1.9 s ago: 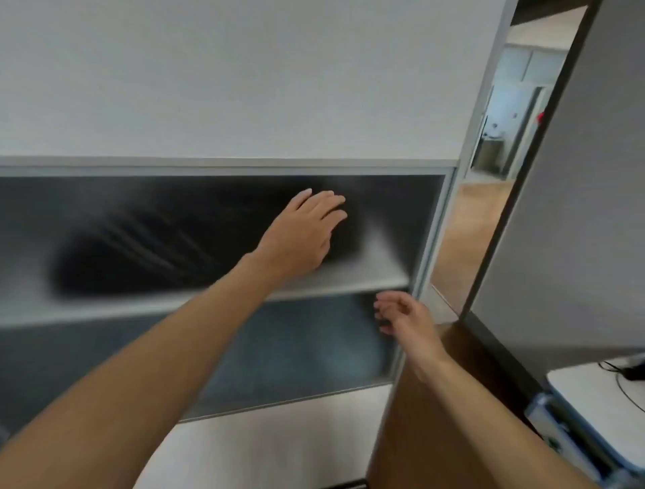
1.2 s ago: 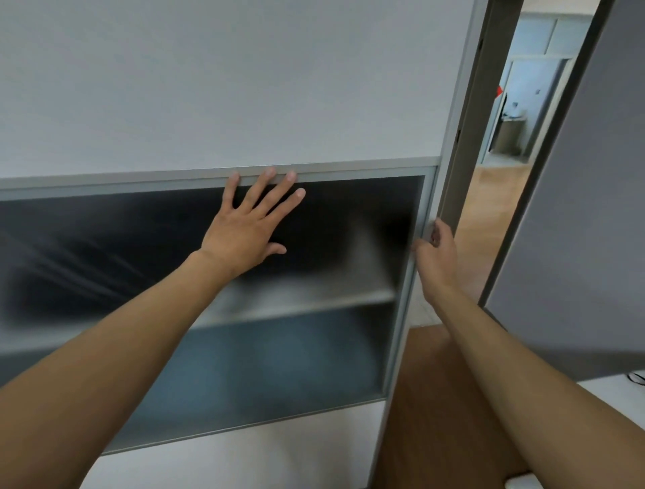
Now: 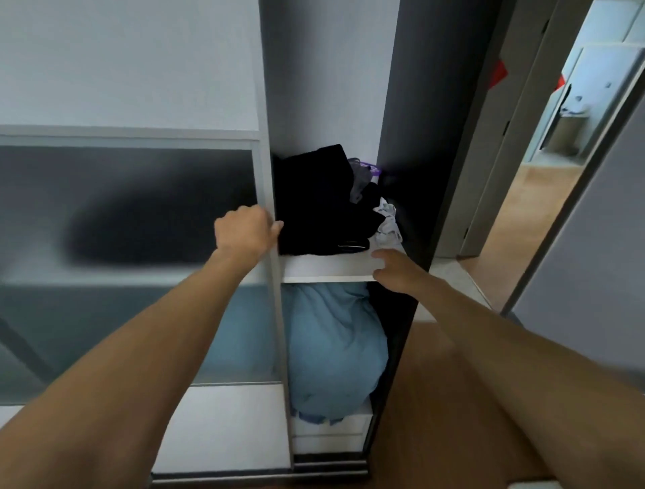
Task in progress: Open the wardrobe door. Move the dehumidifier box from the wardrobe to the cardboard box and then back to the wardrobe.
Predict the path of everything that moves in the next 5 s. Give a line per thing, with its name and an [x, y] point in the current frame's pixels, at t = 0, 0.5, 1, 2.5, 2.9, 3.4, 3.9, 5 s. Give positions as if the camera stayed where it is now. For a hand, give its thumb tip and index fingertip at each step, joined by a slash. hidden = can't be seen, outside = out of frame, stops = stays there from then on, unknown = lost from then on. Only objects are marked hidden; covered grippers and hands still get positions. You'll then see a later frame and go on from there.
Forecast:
sliding wardrobe door with frosted glass panel: [106, 262] [68, 269] [68, 265] hidden hidden hidden hidden [124, 245]
dehumidifier box with purple lid: [371, 172] [371, 172] [371, 172] [357, 164] [359, 171] [353, 166] [344, 145] [321, 262]
left hand: [281, 221]/[261, 235] [223, 236]/[205, 232] [255, 290]/[214, 272] [346, 176]/[340, 182] [343, 179]/[338, 181] [344, 178]/[351, 166] [341, 127]/[342, 136] [303, 250]/[302, 255]
right hand: [376, 271]/[372, 252] [392, 289]/[388, 274] [393, 293]/[392, 275] [371, 164]/[372, 163] [354, 169]/[367, 160] [351, 173]/[358, 164] [341, 144]/[344, 131] [344, 243]/[330, 252]

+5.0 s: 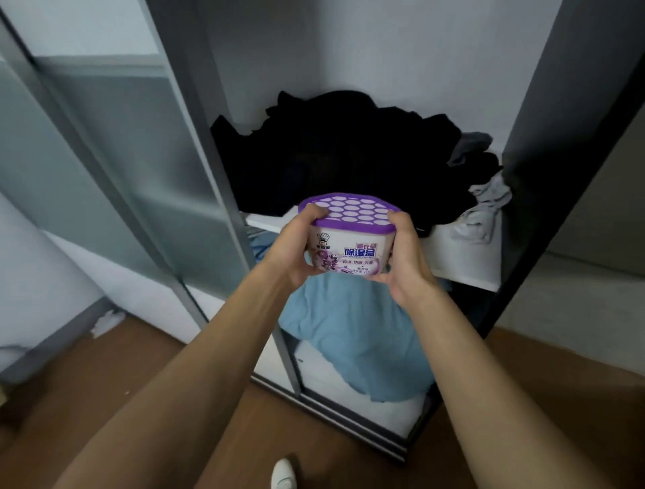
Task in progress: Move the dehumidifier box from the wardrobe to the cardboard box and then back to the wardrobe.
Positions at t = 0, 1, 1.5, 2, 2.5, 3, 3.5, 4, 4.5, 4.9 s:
dehumidifier box with purple lid: [350, 233] outside outside outside outside outside outside outside outside outside
left hand: [328, 214]/[330, 219] outside outside outside outside outside outside outside outside outside
right hand: [385, 216]/[364, 223] outside outside outside outside outside outside outside outside outside

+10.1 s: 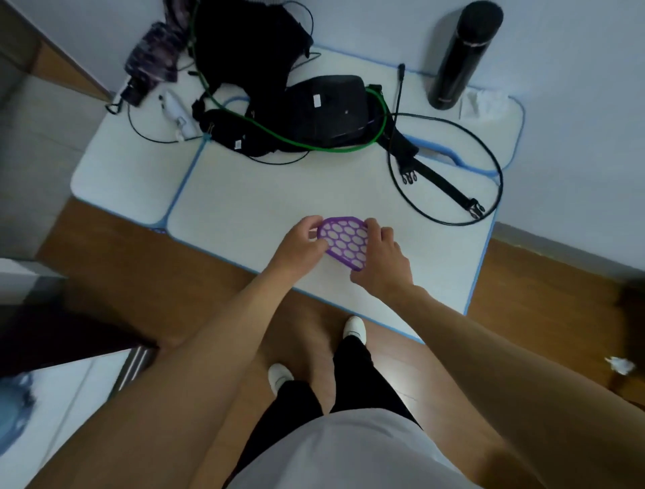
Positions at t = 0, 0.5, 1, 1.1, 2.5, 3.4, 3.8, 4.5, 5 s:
dehumidifier box with purple lid: [346, 243] [293, 305] outside outside hidden hidden outside outside outside
left hand: [328, 236]/[323, 218] [247, 307]/[251, 298] outside outside unknown
right hand: [350, 277]/[364, 226] [285, 348]/[296, 287] outside outside unknown

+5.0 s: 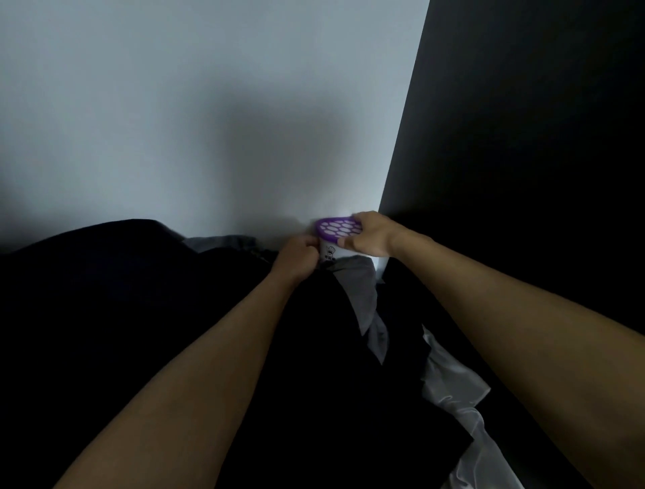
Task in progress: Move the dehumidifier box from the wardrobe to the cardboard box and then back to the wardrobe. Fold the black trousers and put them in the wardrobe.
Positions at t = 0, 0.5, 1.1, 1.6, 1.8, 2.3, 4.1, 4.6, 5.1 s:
black trousers: [81, 323] [81, 323] [81, 323] [81, 323] [81, 323] [81, 323] [61, 463] outside outside
left hand: [310, 260]/[330, 253] [299, 265]/[315, 249] outside unknown
right hand: [336, 242]/[351, 225] [386, 205]/[392, 191] outside/[258, 459] outside outside outside unknown

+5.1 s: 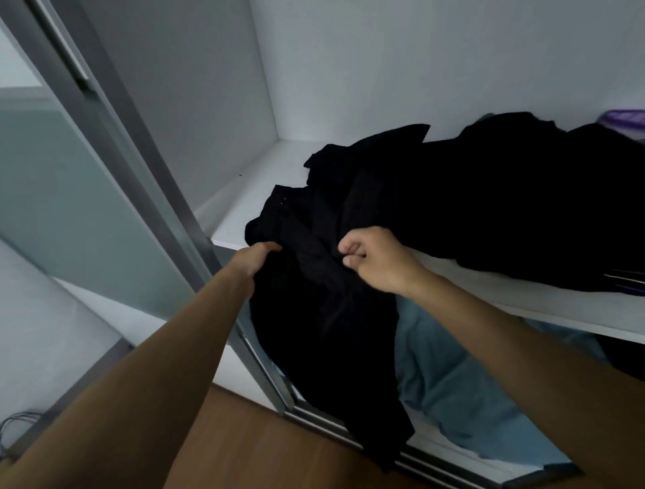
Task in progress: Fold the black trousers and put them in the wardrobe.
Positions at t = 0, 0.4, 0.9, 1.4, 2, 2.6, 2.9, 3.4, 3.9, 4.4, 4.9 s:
black trousers: [322, 302] [288, 311] [104, 414] [95, 438] [210, 454] [297, 470] outside [279, 486] [318, 475] outside outside
left hand: [285, 249]/[283, 259] [251, 255]/[255, 253] [108, 360]/[112, 365] [70, 385]/[80, 381] [147, 377]/[120, 393] [246, 385]/[257, 397] [272, 404]/[280, 423] [242, 392]/[255, 394] [279, 391]/[274, 379] [226, 463]/[266, 410] [239, 420]/[276, 403]
right hand: [346, 258]/[339, 256] [346, 236]/[337, 235] [212, 311]/[201, 239] [142, 373]/[152, 369] [191, 359]/[219, 374] [269, 416]/[293, 415] [292, 420]/[297, 442] [321, 459]/[301, 426] [357, 431]/[374, 397] [345, 411]/[344, 396] [349, 487]/[351, 464]

